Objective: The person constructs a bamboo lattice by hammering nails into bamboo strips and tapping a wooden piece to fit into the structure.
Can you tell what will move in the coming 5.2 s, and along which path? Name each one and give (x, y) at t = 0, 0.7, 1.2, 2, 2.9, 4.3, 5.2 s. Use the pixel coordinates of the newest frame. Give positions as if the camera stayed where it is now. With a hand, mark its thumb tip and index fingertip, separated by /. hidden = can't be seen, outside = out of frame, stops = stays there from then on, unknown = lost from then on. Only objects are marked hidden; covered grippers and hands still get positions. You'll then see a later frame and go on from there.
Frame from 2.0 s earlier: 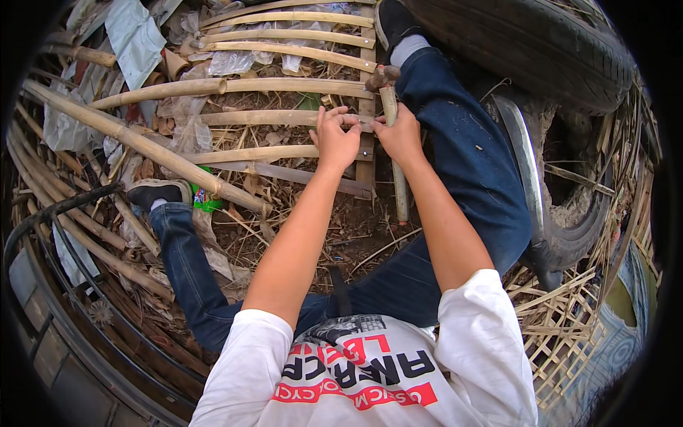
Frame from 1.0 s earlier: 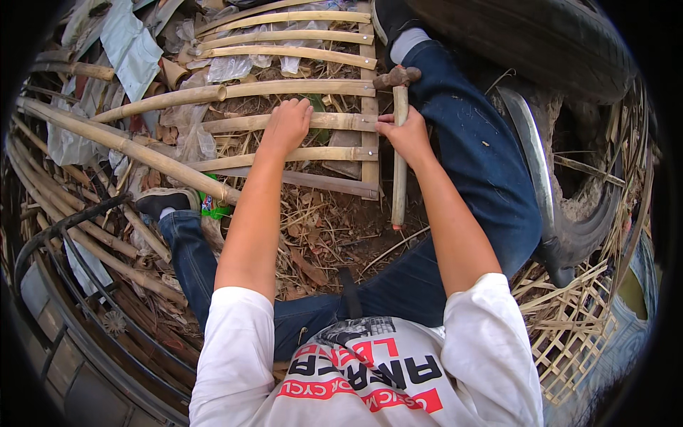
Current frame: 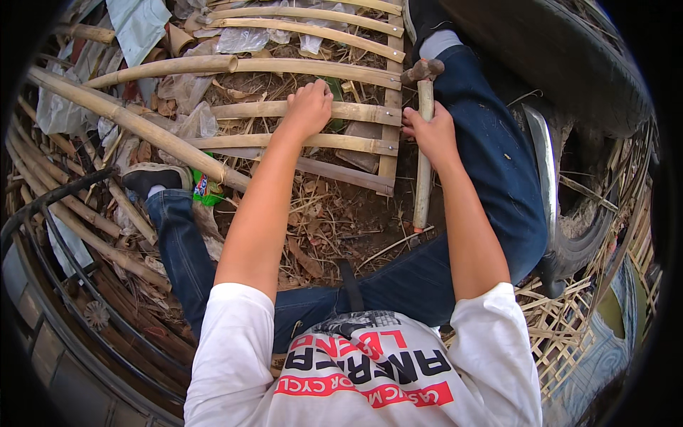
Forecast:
wooden-handled hammer: (426, 120) (389, 101) (365, 78) (407, 97) (446, 139) (438, 146) (463, 157)
flat bamboo strip with a nail at one end: (306, 110) (304, 107) (302, 107) (311, 107) (312, 109) (313, 111) (268, 91)
left hand: (330, 97)/(324, 95) (329, 101)/(313, 91) (332, 98)/(315, 88) (337, 99)/(322, 86) (353, 113)/(328, 96) (353, 110)/(326, 96) (311, 100)/(263, 71)
right hand: (405, 111)/(412, 111) (383, 110)/(399, 102) (368, 92)/(394, 87) (404, 99)/(434, 106) (440, 125)/(435, 141) (431, 124)/(432, 142) (424, 165)/(442, 150)

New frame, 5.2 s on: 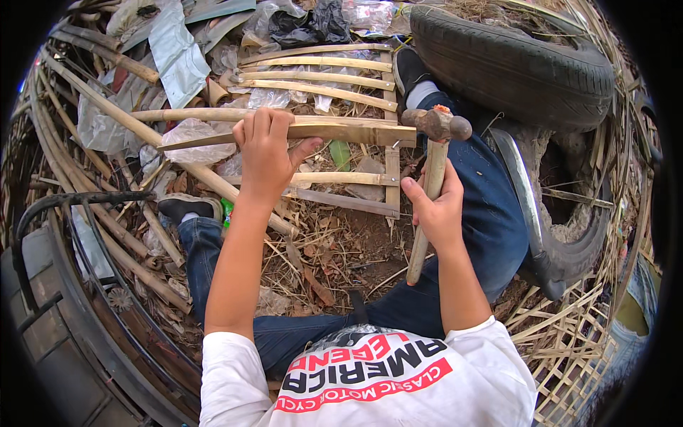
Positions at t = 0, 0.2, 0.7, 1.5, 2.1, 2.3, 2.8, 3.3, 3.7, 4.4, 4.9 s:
wooden-handled hammer: (433, 171) (440, 177) (446, 192) (400, 211) (441, 244) (435, 299) (472, 258) (473, 264) (437, 285) (407, 267) (416, 250)
flat bamboo strip with a nail at one end: (293, 131) (296, 162) (324, 214) (339, 254) (318, 223) (327, 222) (352, 246) (319, 223) (324, 216) (336, 234) (350, 232)
left hand: (322, 139)/(290, 119) (314, 164)/(282, 155) (327, 231)/(303, 213) (351, 272)/(338, 258) (327, 248)/(342, 243) (336, 249)/(346, 241) (347, 265)/(343, 250) (331, 240)/(330, 221) (336, 244)/(330, 221) (342, 262)/(335, 243) (357, 263)/(345, 244)
right hand: (402, 179)/(418, 169) (398, 199)/(421, 175) (405, 217)/(429, 187) (352, 245)/(380, 209) (404, 288)/(420, 245) (389, 301)/(400, 274) (422, 280)/(428, 269) (426, 282)/(433, 260) (405, 294)/(417, 267) (413, 264)/(430, 255) (416, 251)/(440, 239)

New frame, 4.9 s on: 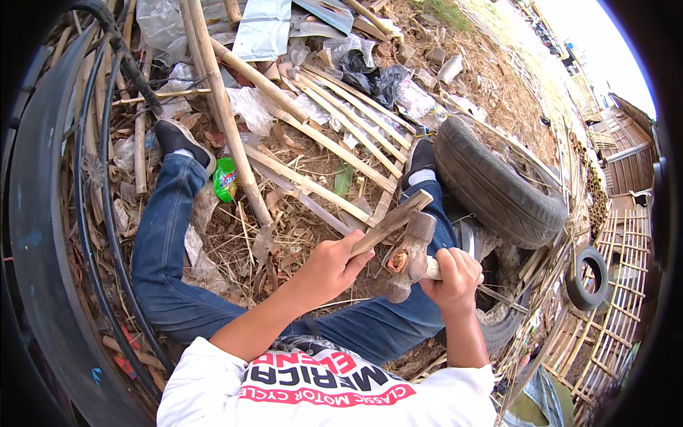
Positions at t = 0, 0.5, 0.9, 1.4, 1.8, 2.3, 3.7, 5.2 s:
wooden-handled hammer: (416, 263) (436, 260) (442, 281) (449, 298) (469, 235) (464, 329) (428, 253) hidden
flat bamboo strip with a nail at one end: (376, 234) (379, 241) (387, 251) (377, 227) (379, 243) (384, 232) (374, 220) (326, 282)
left hand: (370, 258)/(365, 241) (369, 255)/(365, 244) (373, 256)/(370, 238) (373, 249)/(367, 231) (371, 265)/(364, 246) (378, 259)/(373, 241) (362, 241)/(361, 220) (321, 302)/(311, 289)
right hand: (414, 264)/(438, 258) (415, 284)/(426, 269) (422, 286)/(425, 289) (408, 292)/(420, 288) (442, 254)/(466, 243) (425, 302)/(438, 295) (416, 267)/(428, 257) (396, 252)/(377, 275)

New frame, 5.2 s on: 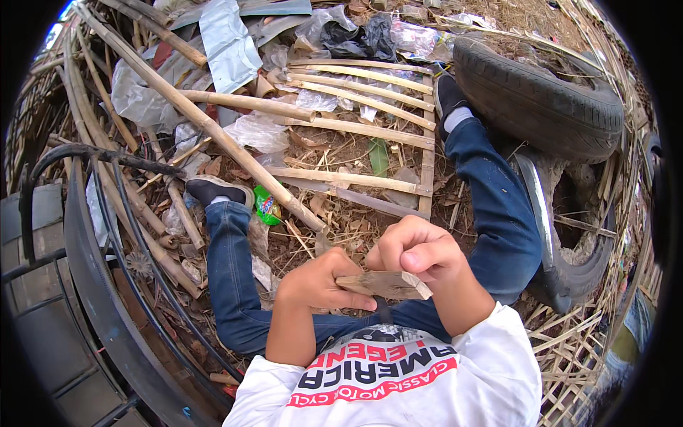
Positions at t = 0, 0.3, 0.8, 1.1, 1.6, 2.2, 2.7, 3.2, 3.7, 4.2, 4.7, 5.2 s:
wooden-handled hammer: hidden (440, 248) (440, 248) (440, 248) (440, 248) (440, 248) (440, 248) (440, 248) (440, 248) (440, 248) (440, 248) (405, 271)
flat bamboo strip with a nail at one end: (374, 284) (358, 266) (355, 275) (352, 276) (363, 259) (363, 242) (361, 252) (348, 299) (363, 279) (369, 274) (363, 219) (270, 223)
left hand: (371, 306)/(361, 294) (367, 303)/(360, 295) (353, 314)/(351, 300) (356, 317)/(379, 278) (361, 308)/(377, 280) (380, 291)/(380, 263) (369, 310)/(373, 283) (325, 342)/(351, 325) (342, 332)/(357, 311) (350, 334)/(365, 312) (360, 252)/(342, 240) (300, 240)/(285, 244)
right hand: (408, 257)/(404, 278) (382, 236)/(381, 258) (390, 240)/(397, 266) (377, 249)/(380, 273) (363, 247)/(362, 245) (352, 244)/(362, 227) (350, 262)/(358, 243) (363, 296)/(358, 297) (397, 267)/(408, 289) (403, 258)/(391, 280) (419, 199)/(392, 213) (406, 275)/(398, 264)

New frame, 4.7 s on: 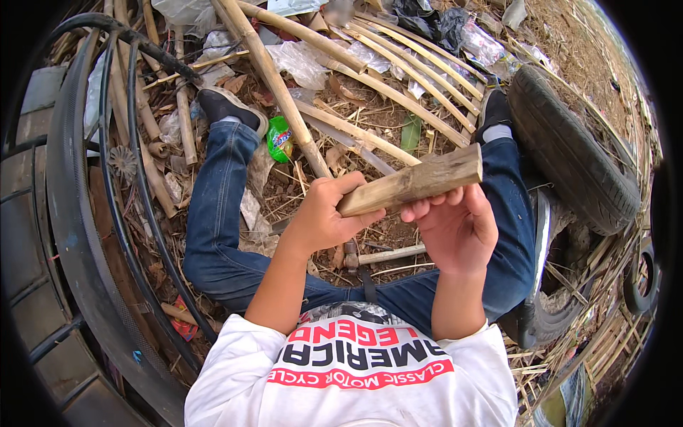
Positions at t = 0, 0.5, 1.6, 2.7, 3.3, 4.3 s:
wooden-handled hammer: (382, 256) (385, 255) (386, 264) (511, 226) (373, 215) (479, 194)
flat bamboo strip with a nail at one end: (395, 188) (289, 157) (277, 144) (324, 164) (288, 172) (304, 167)
left hand: (380, 221)/(363, 202) (317, 187)/(296, 185) (256, 176)/(296, 179) (293, 212)/(324, 193) (276, 215)/(307, 195) (303, 232)/(313, 197)
right hand: (480, 191)/(449, 193) (387, 258)/(383, 245) (394, 271)/(398, 259) (479, 264)/(448, 215) (409, 226)/(398, 223) (489, 243)/(452, 220)

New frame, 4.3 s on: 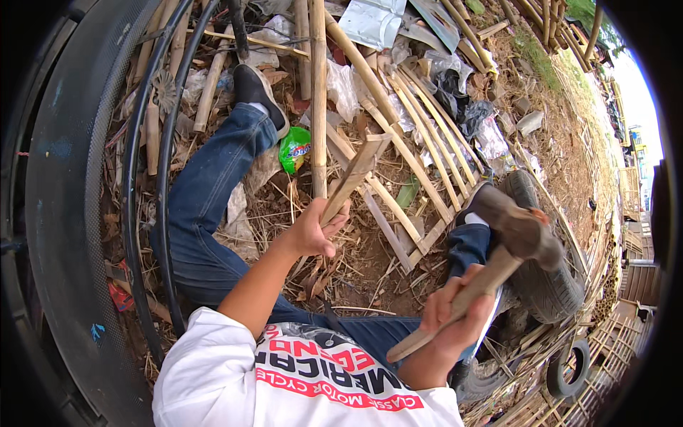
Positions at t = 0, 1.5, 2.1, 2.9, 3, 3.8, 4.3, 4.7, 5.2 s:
wooden-handled hammer: (496, 267) (498, 284) (517, 312) (466, 289) (461, 276) (430, 277) (383, 269) (366, 256) (350, 249)
flat bamboo strip with a nail at one end: (341, 194) (364, 211) (376, 221) (401, 240) (405, 246) (270, 216) (235, 228) (244, 220) (244, 212)
left hand: (328, 254)/(330, 222) (355, 280)/(347, 235) (384, 287)/(368, 242) (406, 290)/(389, 249) (409, 288)/(396, 256) (320, 235)/(292, 234) (306, 243)/(280, 247) (309, 237)/(280, 238) (314, 234)/(289, 230)
right hand: (488, 300)/(459, 279) (491, 314)/(451, 301) (515, 336)/(485, 321) (440, 308)/(441, 302) (434, 306)/(445, 294) (422, 284)/(417, 280) (372, 271)/(375, 271) (350, 260)/(360, 255) (349, 252)/(356, 258)

